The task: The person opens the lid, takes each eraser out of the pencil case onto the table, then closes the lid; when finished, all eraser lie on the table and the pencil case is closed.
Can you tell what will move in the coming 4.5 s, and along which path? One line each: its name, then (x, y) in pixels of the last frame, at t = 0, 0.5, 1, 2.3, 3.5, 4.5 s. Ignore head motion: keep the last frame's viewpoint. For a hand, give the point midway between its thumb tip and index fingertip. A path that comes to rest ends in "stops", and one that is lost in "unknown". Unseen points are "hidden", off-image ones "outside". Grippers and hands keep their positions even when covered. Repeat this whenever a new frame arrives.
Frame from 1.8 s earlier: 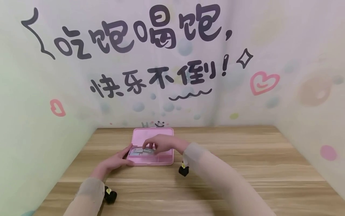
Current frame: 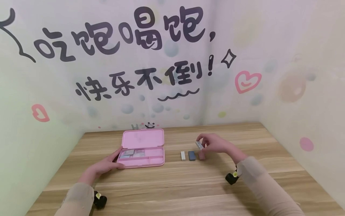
small grey patterned eraser: (199, 145) (207, 147) (209, 151) (209, 154) hidden (208, 154)
right hand: (198, 146) (206, 148) (209, 152) (208, 155) (174, 143) (139, 151)

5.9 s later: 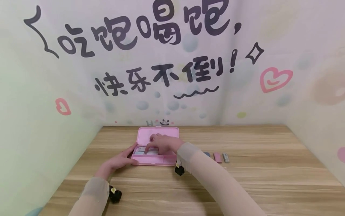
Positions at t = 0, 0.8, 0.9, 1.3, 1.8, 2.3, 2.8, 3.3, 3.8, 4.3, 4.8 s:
pale lavender eraser: (152, 152) (152, 152) (152, 151) (155, 146) (168, 139) (180, 137) (192, 137) (210, 141) (227, 148) (237, 153) (238, 155)
right hand: (152, 151) (152, 150) (153, 150) (155, 145) (167, 140) (179, 138) (191, 138) (209, 142) (226, 149) (236, 154) (238, 156)

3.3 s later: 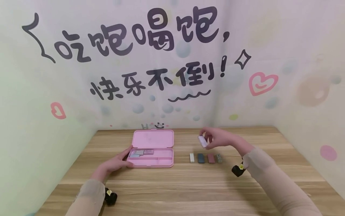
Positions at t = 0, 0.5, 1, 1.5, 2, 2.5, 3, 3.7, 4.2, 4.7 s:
pale lavender eraser: (203, 142) (219, 148) (228, 153) (230, 155) (229, 157) (228, 157) (228, 158) (228, 158) (216, 160) (200, 169)
right hand: (202, 143) (219, 149) (228, 154) (229, 156) (228, 158) (227, 158) (227, 159) (227, 159) (215, 162) (199, 171)

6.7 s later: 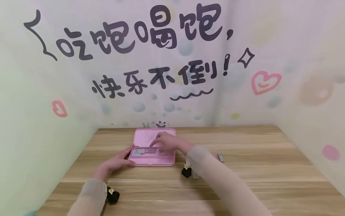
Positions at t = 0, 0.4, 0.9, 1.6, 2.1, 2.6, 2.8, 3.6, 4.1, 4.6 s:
pink-purple patterned eraser: (150, 151) (150, 151) (150, 151) (151, 150) (151, 149) (157, 143) (160, 143) (179, 146) (197, 154) (206, 164)
right hand: (155, 149) (150, 149) (150, 149) (150, 150) (149, 148) (157, 144) (160, 144) (179, 146) (196, 156) (206, 166)

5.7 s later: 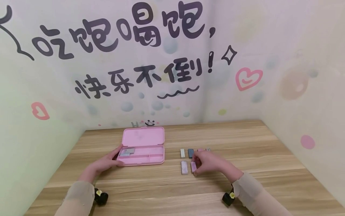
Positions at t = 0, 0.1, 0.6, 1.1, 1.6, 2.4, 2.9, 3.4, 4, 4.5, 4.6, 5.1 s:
wide grey-white eraser: (129, 151) (129, 151) (129, 151) (129, 151) (129, 151) (129, 151) (129, 151) (129, 150) (132, 146) (146, 141) (151, 141) (178, 149)
right hand: (194, 168) (194, 168) (193, 166) (169, 150) (138, 148) (128, 150) (129, 149) (129, 150) (131, 143) (147, 141) (151, 141) (178, 150)

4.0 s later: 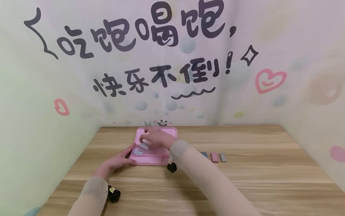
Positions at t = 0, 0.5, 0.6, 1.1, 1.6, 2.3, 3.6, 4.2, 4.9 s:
wide grey-white eraser: (144, 145) (159, 142) (164, 142) (192, 152) (208, 158) (217, 167) (217, 172) stops
right hand: (144, 143) (160, 142) (164, 142) (191, 153) (209, 159) (218, 169) (217, 174) (215, 167) (173, 146)

